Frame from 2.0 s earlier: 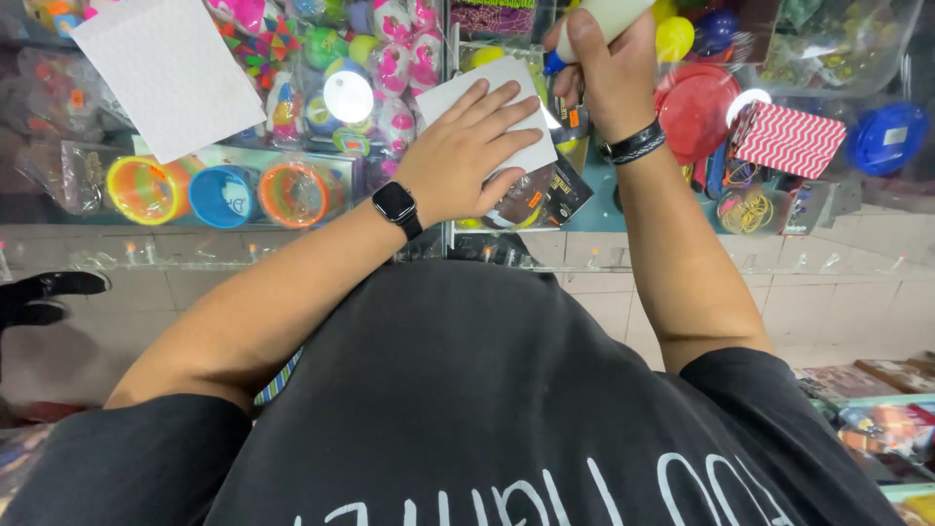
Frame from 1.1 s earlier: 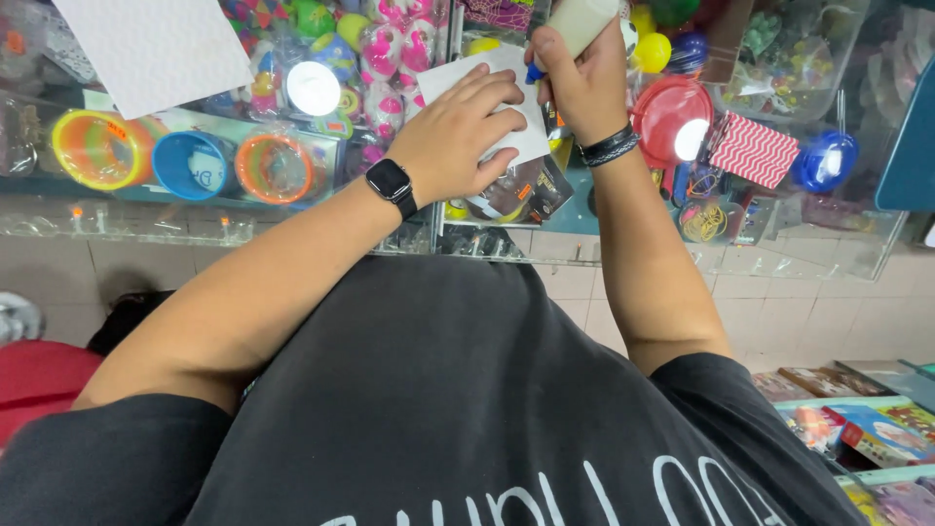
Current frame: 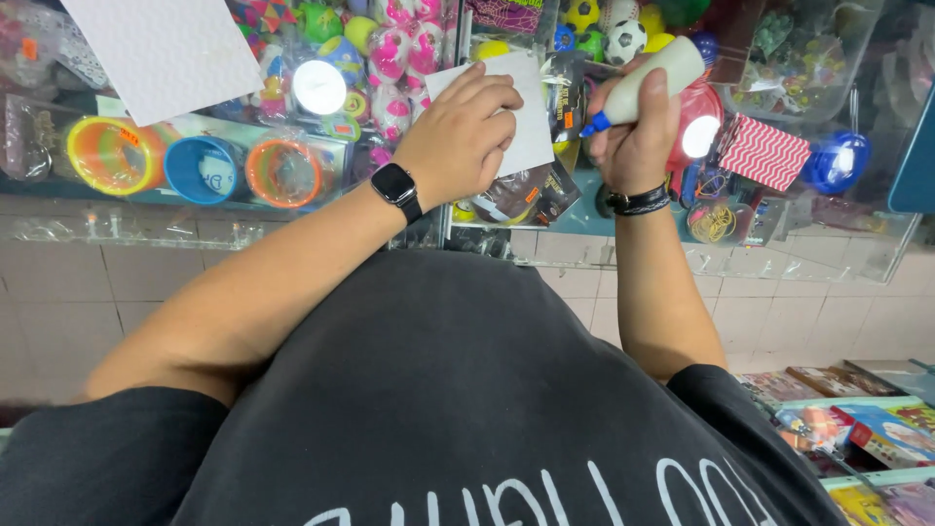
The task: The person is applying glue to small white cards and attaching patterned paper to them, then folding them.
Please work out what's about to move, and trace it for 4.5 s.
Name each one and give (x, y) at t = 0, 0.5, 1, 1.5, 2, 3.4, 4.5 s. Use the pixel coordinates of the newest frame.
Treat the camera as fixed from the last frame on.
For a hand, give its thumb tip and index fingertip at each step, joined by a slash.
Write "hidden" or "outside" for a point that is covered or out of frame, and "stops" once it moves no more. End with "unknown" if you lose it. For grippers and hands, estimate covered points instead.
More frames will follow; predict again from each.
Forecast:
white glue bottle with blue nozzle: (647, 83) (651, 88) (653, 87) (613, 47) (602, 61) (607, 54) (581, 107)
small red chevron paper with white back: (489, 114) (504, 116) (526, 135) (517, 133) (520, 134) (514, 168) (504, 169)
left hand: (494, 132)/(496, 143) (509, 129)/(492, 117) (531, 212)/(533, 202) (534, 188)/(541, 164) (537, 187)/(541, 158) (520, 229)/(525, 211) (517, 206)/(518, 197)
right hand: (660, 75)/(626, 75) (665, 80)/(637, 77) (675, 77)/(640, 70) (590, 47)/(604, 38) (584, 53)/(597, 51) (603, 43)/(583, 59) (552, 125)/(557, 117)

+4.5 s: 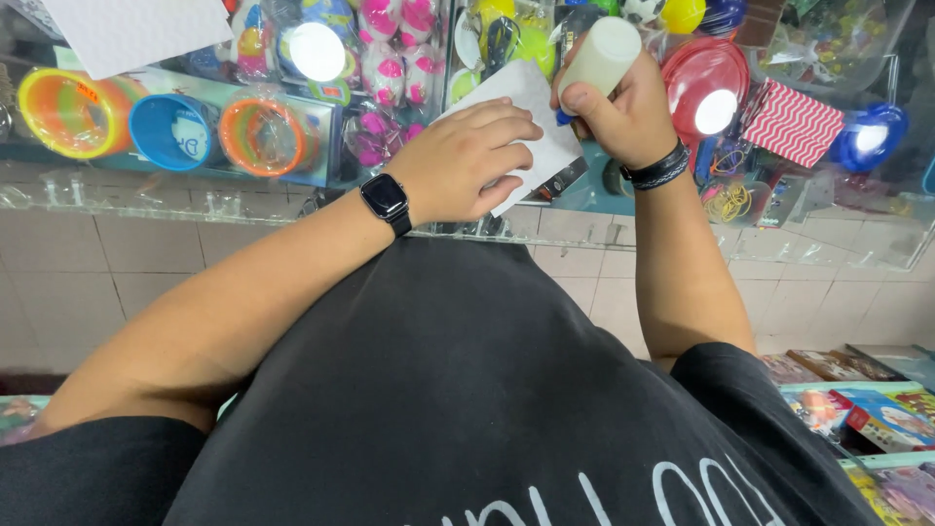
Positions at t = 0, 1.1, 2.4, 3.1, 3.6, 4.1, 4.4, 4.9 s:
white glue bottle with blue nozzle: (596, 64) (654, 49) (673, 76) stops
small red chevron paper with white back: (507, 136) (493, 172) (505, 133) (524, 127) (521, 123) (521, 119) (520, 118) (513, 118)
left hand: (520, 178)/(522, 168) (451, 243)/(474, 188) (482, 177)/(495, 163) (517, 154)/(511, 148) (516, 139)/(507, 128) (512, 141)/(516, 126) (506, 148)/(516, 130) (504, 146)/(516, 123)
right hand: (563, 84)/(569, 76) outside/(703, 62) (539, 256)/(536, 247) (493, 237)/(503, 203) (473, 218)/(512, 158) (472, 212)/(515, 151) (472, 210)/(514, 151) (476, 205)/(514, 151)

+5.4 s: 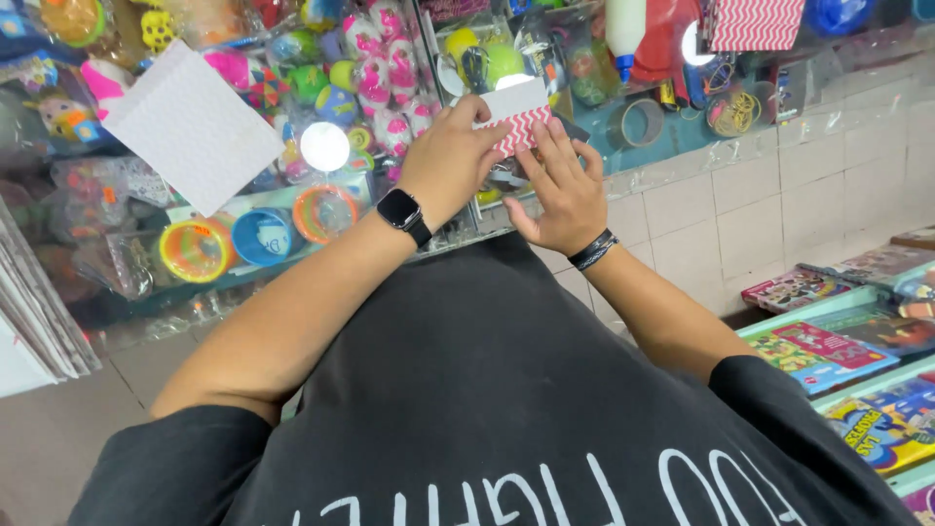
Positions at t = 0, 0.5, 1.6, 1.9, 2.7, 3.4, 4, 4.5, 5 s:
small red chevron paper with white back: (505, 121) (499, 127) (480, 166) (477, 166) (482, 183) (496, 189) (494, 189) (492, 182) (486, 182)
left hand: (498, 151)/(506, 129) (470, 166)/(475, 163) (441, 151)/(449, 149) (460, 200)/(465, 184) (472, 245)/(467, 222) (473, 209)/(482, 174) (471, 236)/(489, 187) (467, 221)/(487, 178) (468, 222)/(485, 179)
right hand: (506, 194)/(516, 148) (515, 174)/(556, 136) (453, 270)/(461, 239) (484, 266)/(482, 257) (507, 233)/(505, 237) (516, 244)/(522, 229) (533, 221)/(522, 208) (533, 184)/(526, 190) (518, 185)/(522, 196)

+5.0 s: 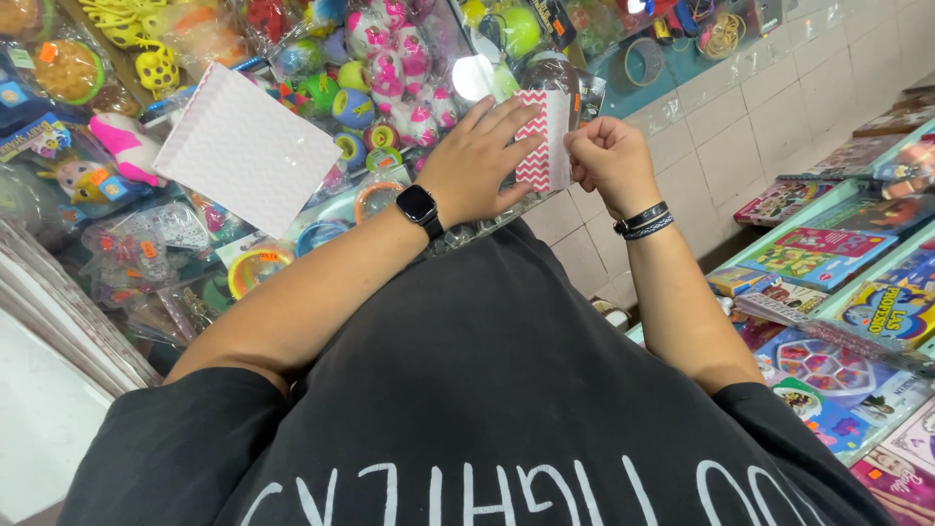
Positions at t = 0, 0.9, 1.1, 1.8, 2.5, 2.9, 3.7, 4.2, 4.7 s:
left hand: (532, 185)/(542, 138) (535, 188)/(541, 123) (534, 188)/(541, 127) (540, 182)/(537, 132) (539, 178)/(533, 142) (536, 184)/(549, 103) (541, 186)/(536, 94) (537, 177)/(540, 118) (536, 180)/(538, 116)
right hand: (570, 139)/(578, 147) (550, 148)/(542, 125) (550, 152)/(539, 129) (541, 157)/(534, 129) (541, 180)/(553, 128) (546, 130)/(567, 75) (541, 96)/(564, 40) (533, 137)/(562, 68) (533, 156)/(561, 93)

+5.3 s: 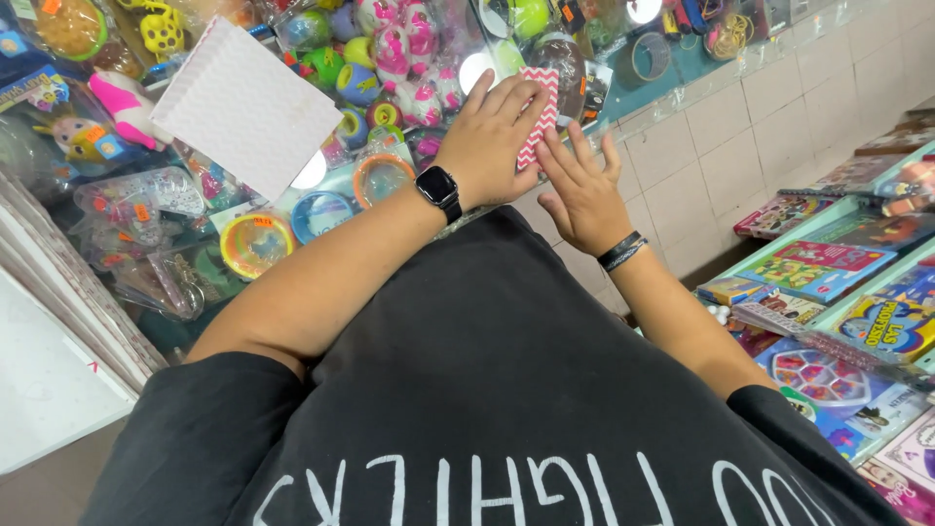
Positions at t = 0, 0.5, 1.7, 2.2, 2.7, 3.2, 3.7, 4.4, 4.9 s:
small red chevron paper with white back: (538, 120) (536, 117) (537, 116) (538, 118) (536, 121) (544, 139) (742, 1) outside outside
left hand: (540, 159)/(548, 93) (542, 155)/(549, 76) (539, 162)/(546, 73) (539, 167)/(543, 82) (517, 127)/(527, 92) (510, 183)/(531, 171) (501, 196)/(508, 197) stops
right hand: (539, 193)/(537, 146) (543, 214)/(539, 158) (540, 173)/(538, 95) (523, 241)/(535, 158) (576, 179)/(565, 213) (551, 178)/(555, 187) outside outside outside

